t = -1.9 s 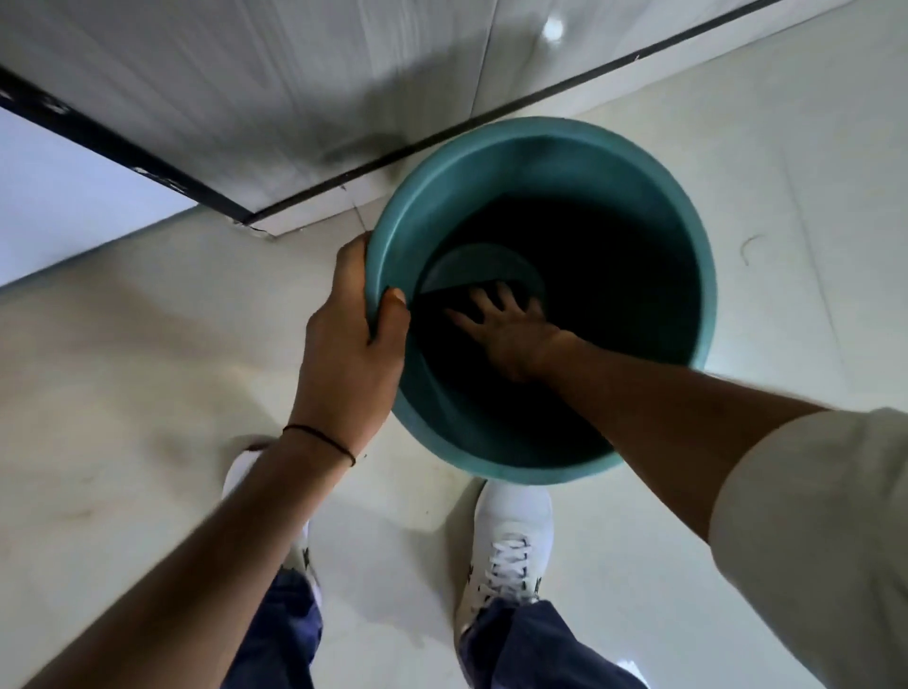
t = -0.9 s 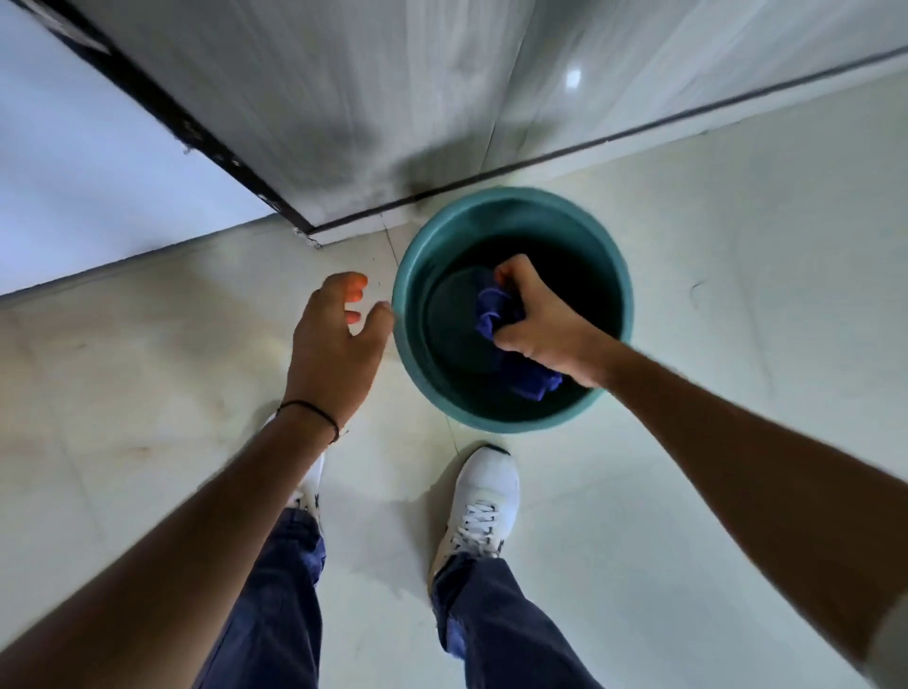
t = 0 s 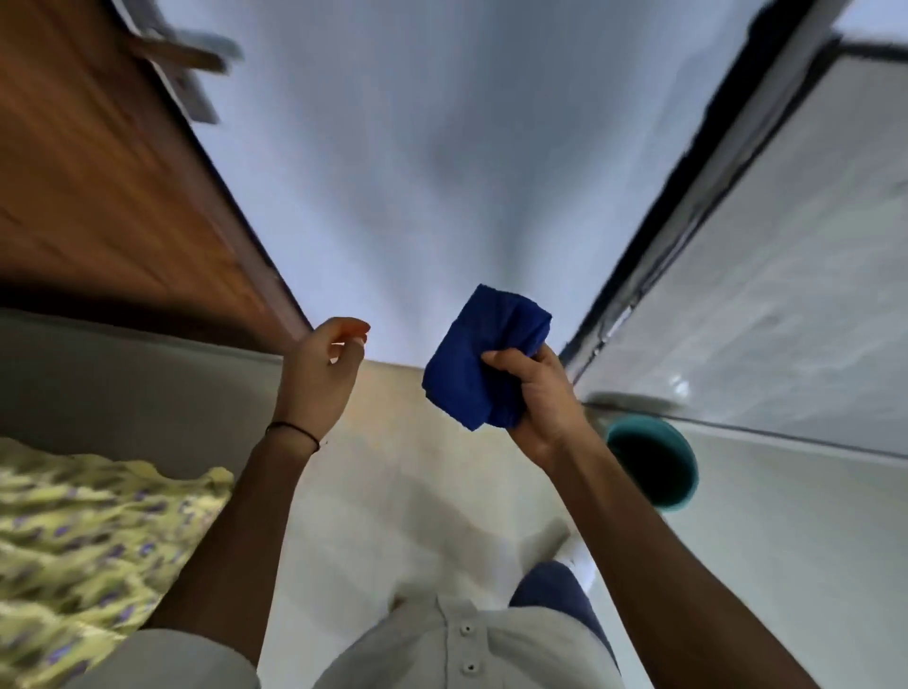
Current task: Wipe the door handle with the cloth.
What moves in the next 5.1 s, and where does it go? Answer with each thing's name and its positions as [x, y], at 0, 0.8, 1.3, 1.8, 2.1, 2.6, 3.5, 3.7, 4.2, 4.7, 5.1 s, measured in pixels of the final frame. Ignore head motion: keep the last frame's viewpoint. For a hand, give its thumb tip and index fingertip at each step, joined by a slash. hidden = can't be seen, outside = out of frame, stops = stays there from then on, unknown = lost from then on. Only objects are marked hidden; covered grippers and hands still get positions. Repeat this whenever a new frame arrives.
blue cloth: [482, 355] outside outside [132, 18] [156, 32] [150, 31] [151, 27] [146, 22] [157, 26] [185, 53] [201, 71]
left hand: [357, 337]/[370, 326] [110, 91]/[108, 78] [86, 22]/outside [83, 27]/outside [86, 31]/[16, 2] [88, 34]/[20, 5] [86, 33]/[17, 1] [86, 34]/[17, 2] [86, 36]/outside [85, 37]/outside [88, 40]/outside
right hand: [487, 360]/[485, 333] [227, 23]/outside [209, 47]/outside [151, 54]/[151, 26] [194, 86]/[169, 40] [192, 82]/[161, 37] [193, 68]/[168, 32] [184, 52]/[174, 36] [176, 26]/[176, 52] [211, 38]/[197, 67] [246, 74]/[235, 71]

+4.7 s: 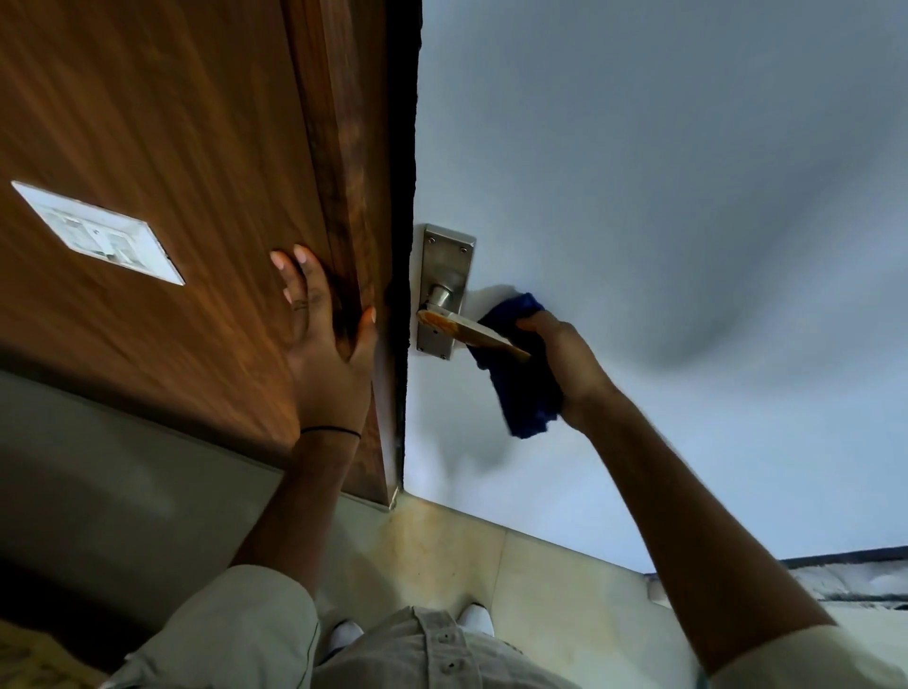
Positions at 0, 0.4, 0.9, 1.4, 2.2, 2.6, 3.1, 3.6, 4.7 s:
blue cloth: [519, 367] [527, 383] [497, 384] [467, 379] [452, 379] [469, 384] [496, 336] [503, 353] [498, 315]
right hand: [527, 322]/[494, 347] [561, 368]/[534, 351] [512, 391]/[502, 362] [477, 388]/[472, 348] [462, 385]/[459, 339] [482, 389]/[470, 347] [485, 353]/[483, 312] [495, 376]/[490, 321] [499, 327]/[507, 350]

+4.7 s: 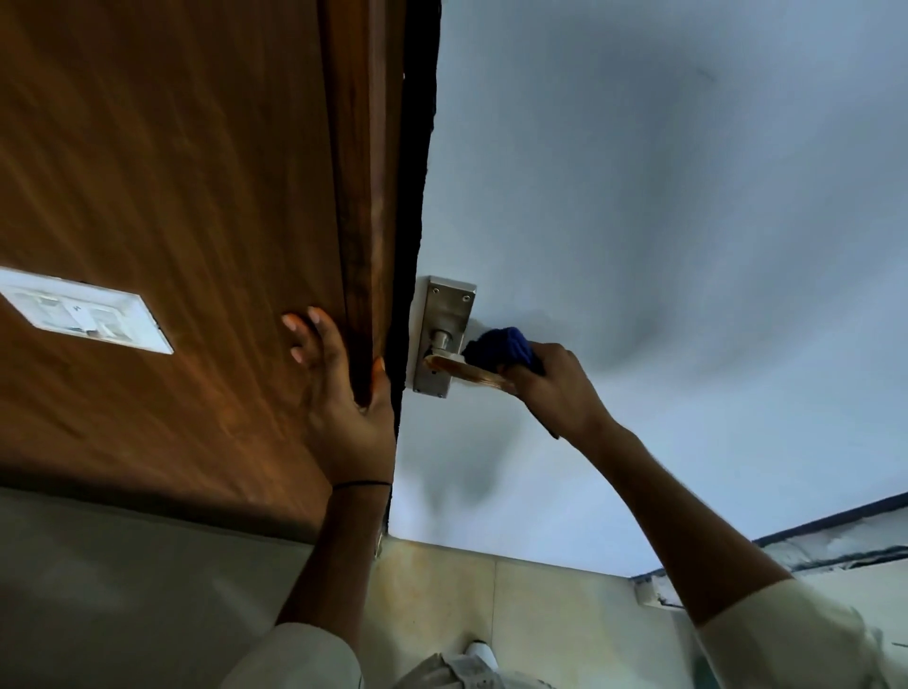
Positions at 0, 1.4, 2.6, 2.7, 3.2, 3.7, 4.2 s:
blue cloth: [504, 354] [435, 493] [458, 385] [470, 388] [474, 389] [468, 381] [460, 379]
left hand: [380, 355]/[310, 321] [397, 454]/[411, 455] [466, 392]/[424, 360] [475, 395]/[430, 357] [480, 399]/[450, 379] [472, 382]/[440, 360] [460, 386]/[427, 357]
right hand: [506, 364]/[515, 385] [438, 469]/[434, 451] [554, 339]/[522, 357] [553, 336]/[530, 356] [546, 337]/[521, 355] [547, 343]/[520, 353] [548, 345]/[521, 354]

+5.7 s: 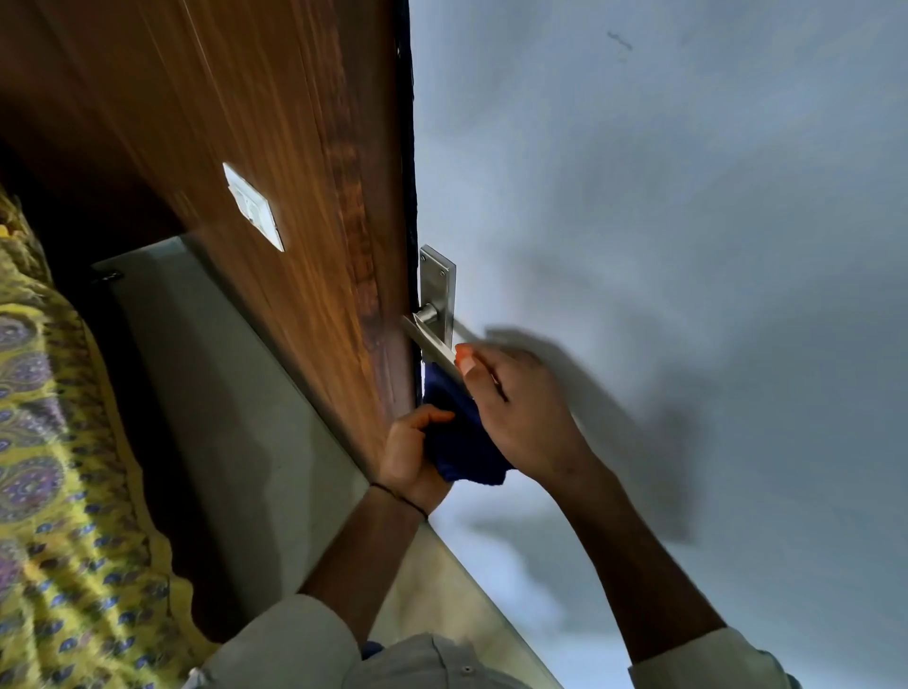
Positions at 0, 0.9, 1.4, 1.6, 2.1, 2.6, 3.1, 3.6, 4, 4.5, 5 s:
blue cloth: [461, 429] [416, 370] [414, 343] [468, 410] [445, 359] [419, 361] [449, 407] [431, 427] [423, 462] [473, 463] [437, 378]
left hand: [452, 417]/[474, 412] [409, 367]/[409, 365] [408, 351]/[422, 346] [465, 422]/[464, 374] [447, 404]/[435, 341] [392, 341]/[406, 341] [440, 399]/[447, 386] [409, 422]/[414, 415] [405, 432]/[425, 436] [391, 387]/[401, 366] [385, 349]/[408, 308]
right hand: [469, 357]/[455, 357] [474, 361]/[461, 356] [480, 366]/[461, 351] [490, 362]/[468, 348] [491, 364]/[471, 357] [493, 366]/[470, 353] [489, 363]/[466, 352] [492, 381]/[475, 351] [441, 441]/[431, 447] [477, 442]/[475, 417] [462, 415]/[444, 353]

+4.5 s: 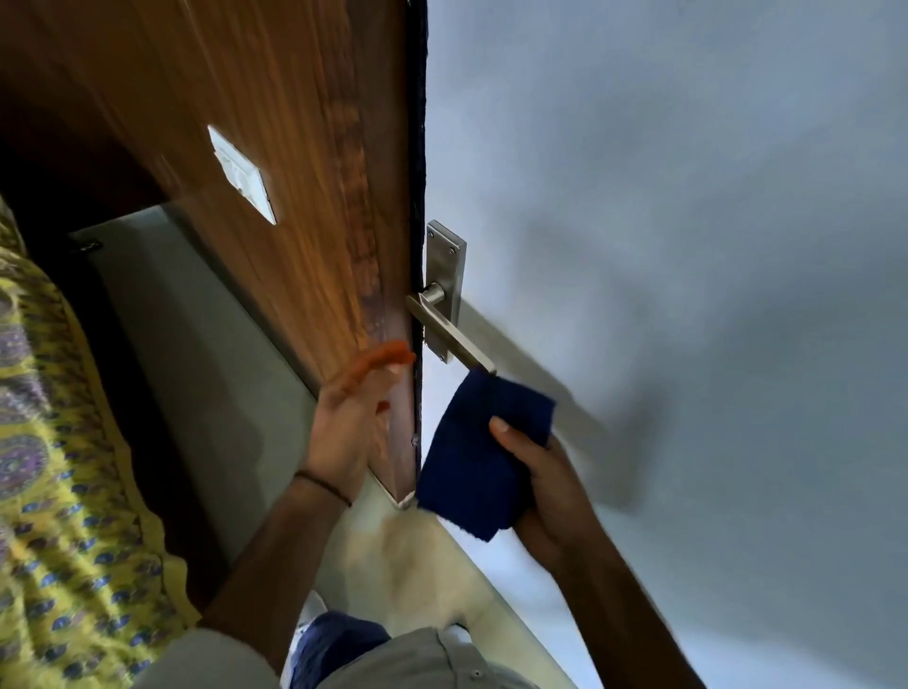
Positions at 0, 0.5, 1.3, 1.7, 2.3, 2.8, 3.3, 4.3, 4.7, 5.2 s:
blue cloth: [481, 452] [442, 363] [425, 347] [454, 375] [479, 394] [412, 338] [425, 353] [470, 425] [515, 364] [471, 376]
left hand: [395, 372]/[406, 350] [387, 331]/[412, 289] [382, 340]/[414, 291] [379, 336]/[417, 291] [383, 323]/[411, 282] [377, 331]/[404, 287] [374, 329]/[409, 285] [372, 332]/[412, 285] [374, 332]/[412, 288] [376, 341]/[410, 287]
right hand: [486, 431]/[482, 404] [468, 401]/[450, 337] [463, 351]/[423, 327] [467, 388]/[455, 378] [495, 423]/[470, 415] [437, 345]/[403, 324] [451, 369]/[428, 356] [474, 419]/[483, 432] [528, 357]/[487, 322] [468, 336]/[470, 366]

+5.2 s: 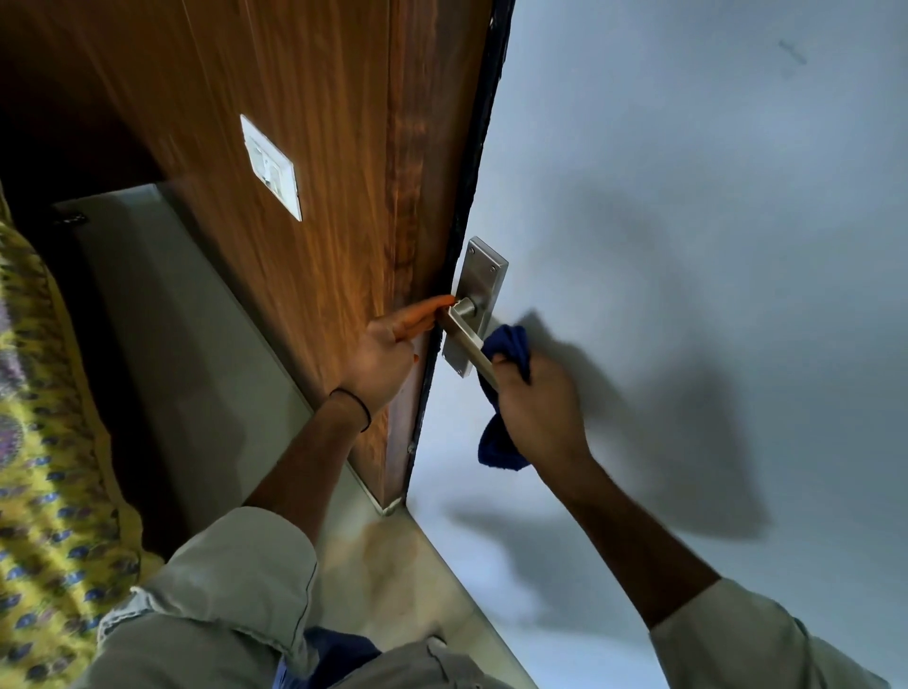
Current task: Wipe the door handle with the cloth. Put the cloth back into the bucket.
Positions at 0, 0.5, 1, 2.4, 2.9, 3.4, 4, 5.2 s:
blue cloth: [504, 395] [509, 410] [506, 387] [478, 436] [484, 364] [452, 570] outside outside
left hand: [405, 351]/[443, 300] [406, 349]/[446, 301] [406, 340]/[445, 297] [388, 316]/[451, 287] [396, 325]/[448, 284] [398, 358]/[438, 296] outside outside
right hand: [502, 355]/[503, 385] [510, 361]/[507, 403] [504, 356]/[495, 364] [496, 430]/[496, 412] [459, 386]/[479, 318] [476, 567]/[470, 554] outside outside

